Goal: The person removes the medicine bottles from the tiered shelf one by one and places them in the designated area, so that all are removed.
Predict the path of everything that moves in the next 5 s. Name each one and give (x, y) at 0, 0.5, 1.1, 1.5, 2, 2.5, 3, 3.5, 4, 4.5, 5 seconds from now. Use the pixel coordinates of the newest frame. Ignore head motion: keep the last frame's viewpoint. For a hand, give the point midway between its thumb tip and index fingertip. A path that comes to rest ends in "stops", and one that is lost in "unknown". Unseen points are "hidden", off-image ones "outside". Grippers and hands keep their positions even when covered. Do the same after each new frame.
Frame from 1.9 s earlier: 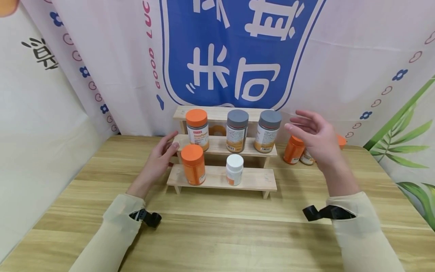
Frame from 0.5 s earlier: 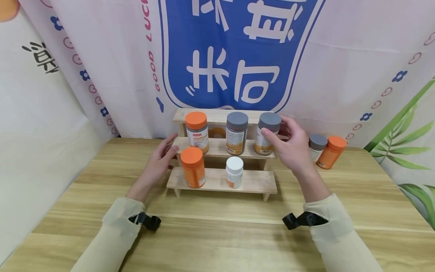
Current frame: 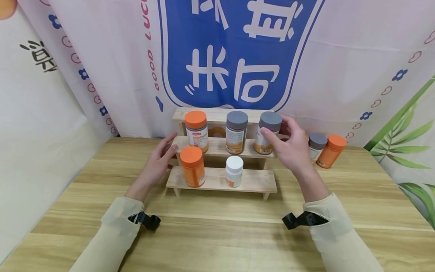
gray-lidded medicine bottle with white and orange label: (267, 133) (274, 134) (281, 134) (288, 136) (297, 142) (301, 146) (306, 150) (306, 153) (304, 159) stops
right hand: (261, 122) (268, 123) (276, 124) (283, 126) (294, 131) (297, 136) (303, 139) (303, 143) (300, 148) stops

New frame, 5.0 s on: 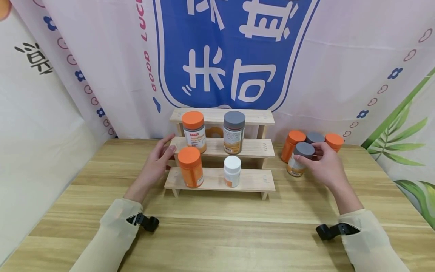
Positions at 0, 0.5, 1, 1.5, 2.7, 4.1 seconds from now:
right hand: (296, 150) (296, 146) (300, 139) (289, 134) (248, 123) (226, 123)

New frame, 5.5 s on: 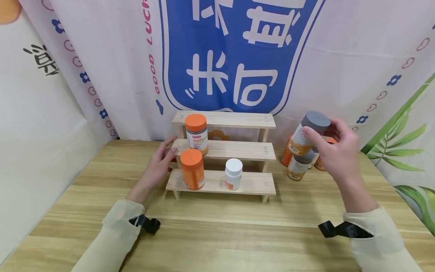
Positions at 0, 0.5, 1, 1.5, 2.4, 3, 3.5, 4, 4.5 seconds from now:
gray-lidded medicine bottle with white and orange label: (308, 134) (333, 139) (339, 144) (331, 154) (318, 165) stops
right hand: (305, 124) (330, 129) (339, 135) (329, 146) (314, 157) (315, 156) (318, 147) (303, 139) (272, 135)

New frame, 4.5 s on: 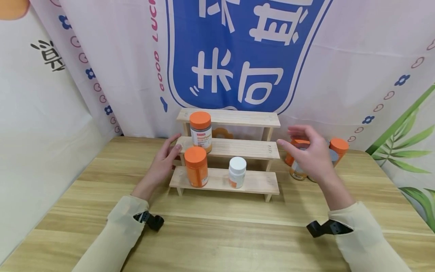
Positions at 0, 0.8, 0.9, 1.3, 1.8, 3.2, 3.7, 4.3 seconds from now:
orange-lidded medicine bottle with white label: (201, 132) (201, 132) (201, 132) (201, 132) (201, 132) (211, 128) (234, 125) (266, 123)
right hand: (277, 134) (237, 137) (234, 138) (226, 136) (205, 127) (203, 118) (226, 114) (258, 112)

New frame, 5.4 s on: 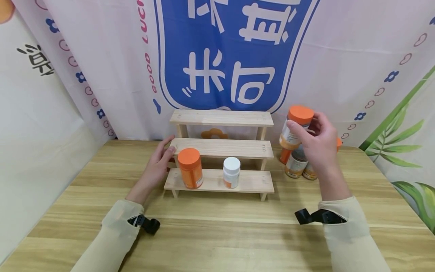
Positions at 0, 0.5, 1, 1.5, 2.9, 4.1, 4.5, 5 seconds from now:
orange-lidded medicine bottle with white label: (296, 128) (308, 129) (321, 132) (324, 135) (354, 143) (336, 163) stops
right hand: (289, 116) (302, 118) (315, 120) (318, 122) (349, 131) (330, 155) (329, 156) (331, 148)

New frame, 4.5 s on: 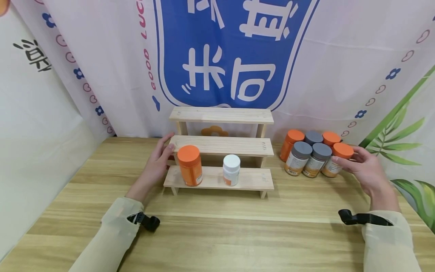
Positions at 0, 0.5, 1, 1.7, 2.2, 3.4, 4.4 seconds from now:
right hand: (329, 153) (331, 146) (334, 132) (313, 128) (305, 129) (260, 139) (227, 162)

